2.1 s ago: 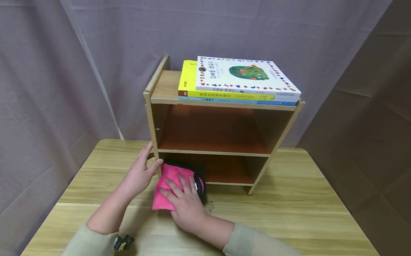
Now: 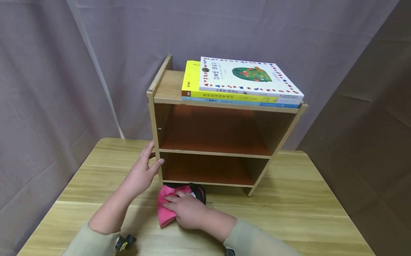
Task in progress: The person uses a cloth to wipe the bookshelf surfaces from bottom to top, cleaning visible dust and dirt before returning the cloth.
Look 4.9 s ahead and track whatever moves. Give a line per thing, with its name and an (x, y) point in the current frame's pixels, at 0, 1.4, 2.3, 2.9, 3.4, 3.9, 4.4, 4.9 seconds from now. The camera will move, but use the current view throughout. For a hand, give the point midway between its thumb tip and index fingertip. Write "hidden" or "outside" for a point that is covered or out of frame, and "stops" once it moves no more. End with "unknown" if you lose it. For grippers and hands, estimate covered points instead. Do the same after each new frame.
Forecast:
pink cloth with black trim: (175, 202) (176, 206) (181, 209) (187, 212) (198, 210) (213, 200) (226, 186) (234, 178)
right hand: (177, 207) (185, 209) (195, 210) (204, 214) (219, 219) (230, 209) (239, 193) (246, 186)

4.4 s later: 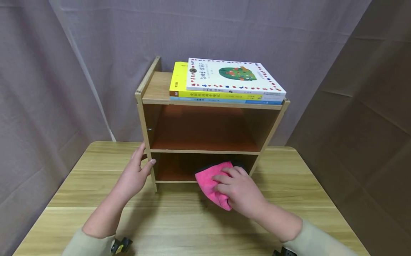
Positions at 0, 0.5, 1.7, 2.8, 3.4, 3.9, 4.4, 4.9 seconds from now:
pink cloth with black trim: (217, 183) (225, 175) (233, 168) (230, 169) (228, 171) (226, 173) (224, 174) (222, 174)
right hand: (230, 189) (237, 182) (246, 173) (231, 173) (229, 177) (224, 182) stops

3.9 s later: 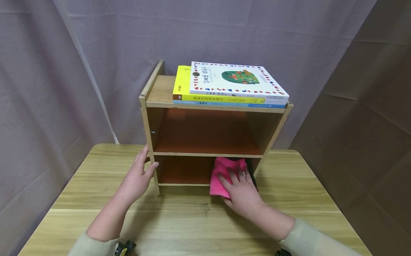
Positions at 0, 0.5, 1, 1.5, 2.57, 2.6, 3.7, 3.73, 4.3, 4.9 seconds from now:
pink cloth with black trim: (229, 176) (226, 177) (224, 177) (220, 177) (203, 175) (203, 175) (188, 174) (188, 174) (183, 174) (177, 174)
right hand: (227, 185) (225, 186) (223, 185) (218, 184) (201, 183) (200, 183) (185, 183) (185, 183) (180, 182) (174, 183)

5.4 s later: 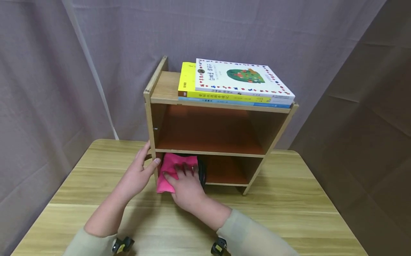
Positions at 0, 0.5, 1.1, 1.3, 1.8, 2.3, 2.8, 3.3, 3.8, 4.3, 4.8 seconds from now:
pink cloth with black trim: (178, 171) (178, 172) (178, 171) (178, 171) (179, 170) (178, 166) (174, 167) (166, 169) (160, 169) (164, 169) (165, 170)
left hand: (165, 147) (155, 119) (161, 88) (162, 90) stops
right hand: (174, 180) (174, 180) (174, 180) (174, 180) (177, 179) (182, 168) (178, 160) (169, 161) (169, 168) (173, 168) (178, 171)

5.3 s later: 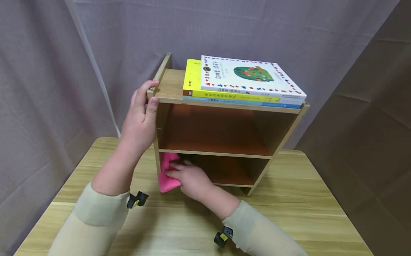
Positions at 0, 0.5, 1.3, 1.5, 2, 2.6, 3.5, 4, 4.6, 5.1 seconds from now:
pink cloth with black trim: (170, 172) (173, 172) (177, 172) (180, 173) (190, 175) (205, 180) (237, 196) (256, 201) (278, 197) (284, 198)
right hand: (181, 176) (180, 179) (189, 175) (191, 176) (199, 179) (213, 184) (241, 202) (262, 207) (290, 206) (300, 195)

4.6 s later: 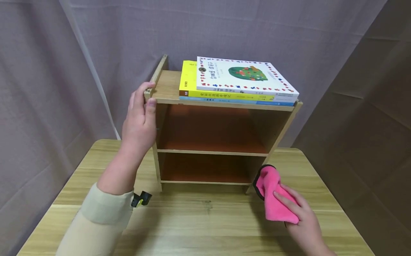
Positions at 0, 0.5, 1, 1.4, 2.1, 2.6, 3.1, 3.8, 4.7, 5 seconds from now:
pink cloth with black trim: (275, 194) (281, 195) (274, 193) (265, 193) (259, 190) (258, 189) (262, 184) (267, 178) (264, 174) (266, 171)
right hand: (287, 202) (297, 191) (288, 187) (274, 180) (269, 177) (271, 174) (274, 169) (278, 164) (274, 165) (268, 166)

